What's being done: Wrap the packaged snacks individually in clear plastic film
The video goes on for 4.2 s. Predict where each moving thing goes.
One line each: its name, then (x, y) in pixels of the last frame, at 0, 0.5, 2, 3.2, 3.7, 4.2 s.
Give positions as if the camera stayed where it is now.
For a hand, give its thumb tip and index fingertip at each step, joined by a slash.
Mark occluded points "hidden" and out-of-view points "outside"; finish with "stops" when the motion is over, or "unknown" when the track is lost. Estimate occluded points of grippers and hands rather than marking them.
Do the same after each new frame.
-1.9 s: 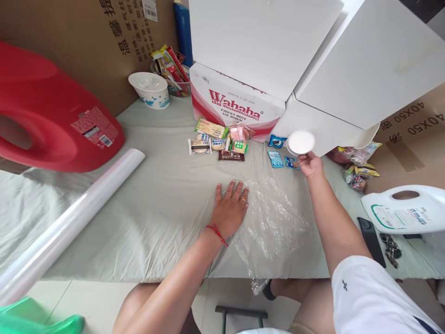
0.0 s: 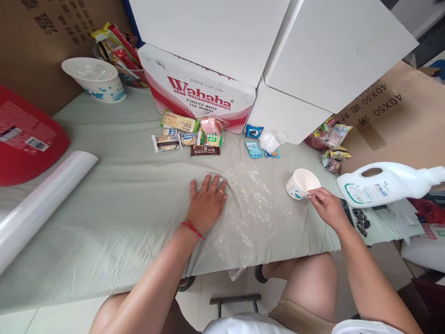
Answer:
white paper bowl with blue print: (302, 185) (344, 120) hidden hidden hidden hidden
white paper bowl with blue print: (96, 80) (96, 80) (89, 98) (230, 156) (225, 161) (225, 161)
crumpled white plastic wad: (92, 72) (92, 72) (81, 88) hidden (247, 153) (271, 136)
right hand: (309, 196)/(305, 195) (340, 129)/(349, 126) (113, 109)/(114, 107) (234, 165)/(223, 155) (244, 158)/(241, 137) (266, 126)/(276, 121)

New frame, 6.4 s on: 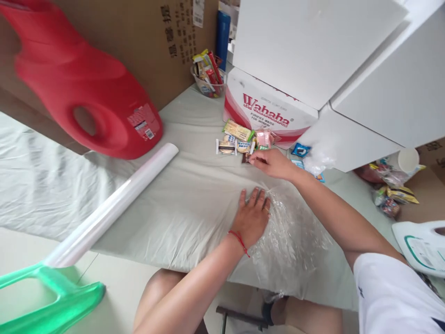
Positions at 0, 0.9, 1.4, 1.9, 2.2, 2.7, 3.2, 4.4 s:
clear plastic tub: (209, 83) (205, 86) (195, 121) (255, 129) (283, 121) (385, 219) (390, 209) (382, 196)
bunch of assorted snack packets: (208, 72) (205, 74) (191, 99) (249, 141) (234, 146) stops
yellow snack bar: hidden hidden (177, 68) (249, 140) (237, 148) stops
right hand: (251, 162)/(250, 165) (200, 84)/(203, 92) (223, 128)/(219, 128) (270, 137)/(277, 136) (302, 136)/(306, 136) (386, 236)/(386, 237) (379, 219)/(379, 220) (370, 204)/(377, 202)

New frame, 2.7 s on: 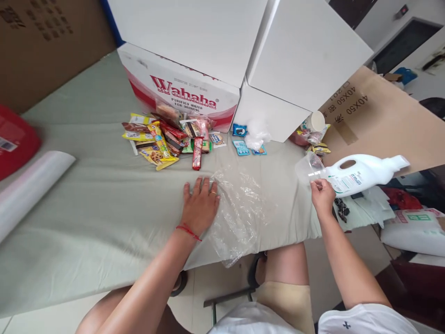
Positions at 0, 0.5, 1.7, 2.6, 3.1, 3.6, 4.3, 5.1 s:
clear plastic tub: (310, 171) (316, 163) (312, 155) (308, 147) (306, 146) hidden hidden hidden
right hand: (312, 182)/(313, 183) (311, 173)/(312, 173) (306, 163)/(310, 161) (302, 154)/(307, 154) (305, 154)/(307, 154) unknown

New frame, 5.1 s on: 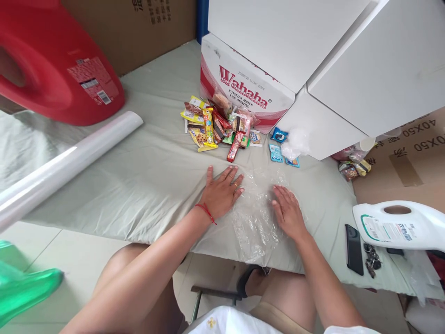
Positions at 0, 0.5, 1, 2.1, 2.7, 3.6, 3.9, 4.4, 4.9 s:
red snack bar: (236, 146) (237, 142) (212, 121) (269, 206) (256, 196) (253, 200) (258, 199) stops
yellow snack bar: (209, 126) (209, 126) (207, 124) (257, 209) (258, 204) (255, 208) (259, 208) stops
clear plastic film sheet: (257, 213) (257, 213) (257, 213) (257, 213) (257, 213) (257, 213) (257, 213) (261, 214) (263, 223)
left hand: (243, 188)/(244, 177) (244, 189)/(245, 179) (242, 188)/(249, 176) (239, 191)/(242, 177) (239, 191)/(242, 177) (239, 190)/(242, 178) (238, 191)/(241, 177) (233, 186)/(226, 169) (230, 209)/(240, 213)
right hand: (278, 202)/(276, 189) (229, 148)/(238, 150) (204, 132)/(217, 128) (274, 210)/(269, 205) (271, 203)/(263, 187) (261, 210)/(250, 197) (262, 204)/(256, 186) (265, 172)/(262, 171) (284, 195)/(279, 196)

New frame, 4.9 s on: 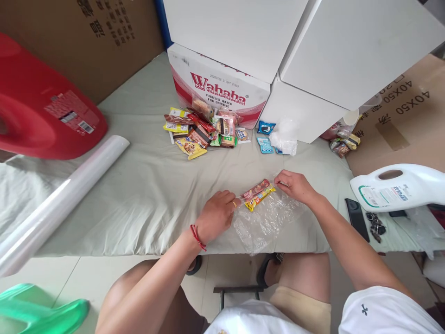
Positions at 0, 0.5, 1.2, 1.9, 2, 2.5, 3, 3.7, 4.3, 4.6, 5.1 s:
red snack bar: (255, 190) (255, 190) (257, 193) (252, 197) (255, 196) (252, 198) (264, 188) (262, 188) (259, 190) (257, 192) (256, 193)
clear plastic film sheet: (264, 213) (268, 213) (272, 215) (258, 206) (261, 200) (255, 205) (274, 189) (272, 186) (260, 191) (257, 205) (262, 206)
left hand: (229, 207)/(239, 209) (254, 242)/(254, 228) (248, 217)/(261, 209) (249, 209)/(246, 195) (265, 228)/(270, 208) (230, 215)/(235, 216) (252, 207)/(265, 197) (252, 209)/(263, 197) (252, 208)/(256, 203) (245, 214)/(231, 210) (247, 213)/(243, 220)
right hand: (278, 183)/(274, 185) (284, 192)/(274, 191) (292, 219)/(285, 217) (253, 182)/(255, 185) (252, 184)/(255, 186) (252, 181)/(253, 179) (281, 174)/(282, 174) (270, 170)/(273, 172) (255, 196)/(247, 193) (250, 208)/(244, 198) (254, 219)/(250, 199)

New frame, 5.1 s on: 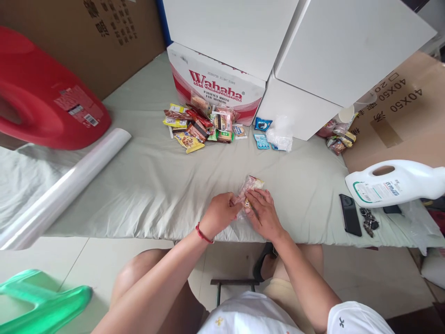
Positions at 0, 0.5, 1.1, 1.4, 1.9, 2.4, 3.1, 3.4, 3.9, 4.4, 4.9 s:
red snack bar: (250, 186) (253, 187) (255, 184) (255, 181) (251, 181) (254, 187) (256, 183) (260, 184) (267, 193) (353, 144) hidden
yellow snack bar: (256, 188) (258, 187) (262, 186) (262, 182) (257, 186) (261, 188) (264, 184) (269, 183) (274, 193) (357, 147) hidden
clear plastic film sheet: (250, 192) (254, 190) (258, 186) (257, 183) (254, 185) (257, 188) (260, 184) (264, 184) (270, 193) (354, 145) hidden
left hand: (240, 203)/(236, 209) (248, 196)/(256, 190) (249, 184)/(246, 184) (248, 181)/(249, 184) (255, 178)/(249, 186) (254, 176)/(248, 192) (253, 171)/(252, 190) (254, 172)/(254, 192) (268, 185)/(263, 200) (267, 195)/(261, 202) (247, 188)/(253, 186)
right hand: (247, 209)/(244, 191) (258, 194)/(259, 180) (257, 189)/(269, 179) (257, 185)/(267, 180) (263, 182)/(258, 182) (267, 184)/(253, 191) (266, 185)/(256, 193) (274, 183)/(264, 199) (278, 192)/(270, 202) (357, 145)/(351, 153) (295, 186)/(296, 191)

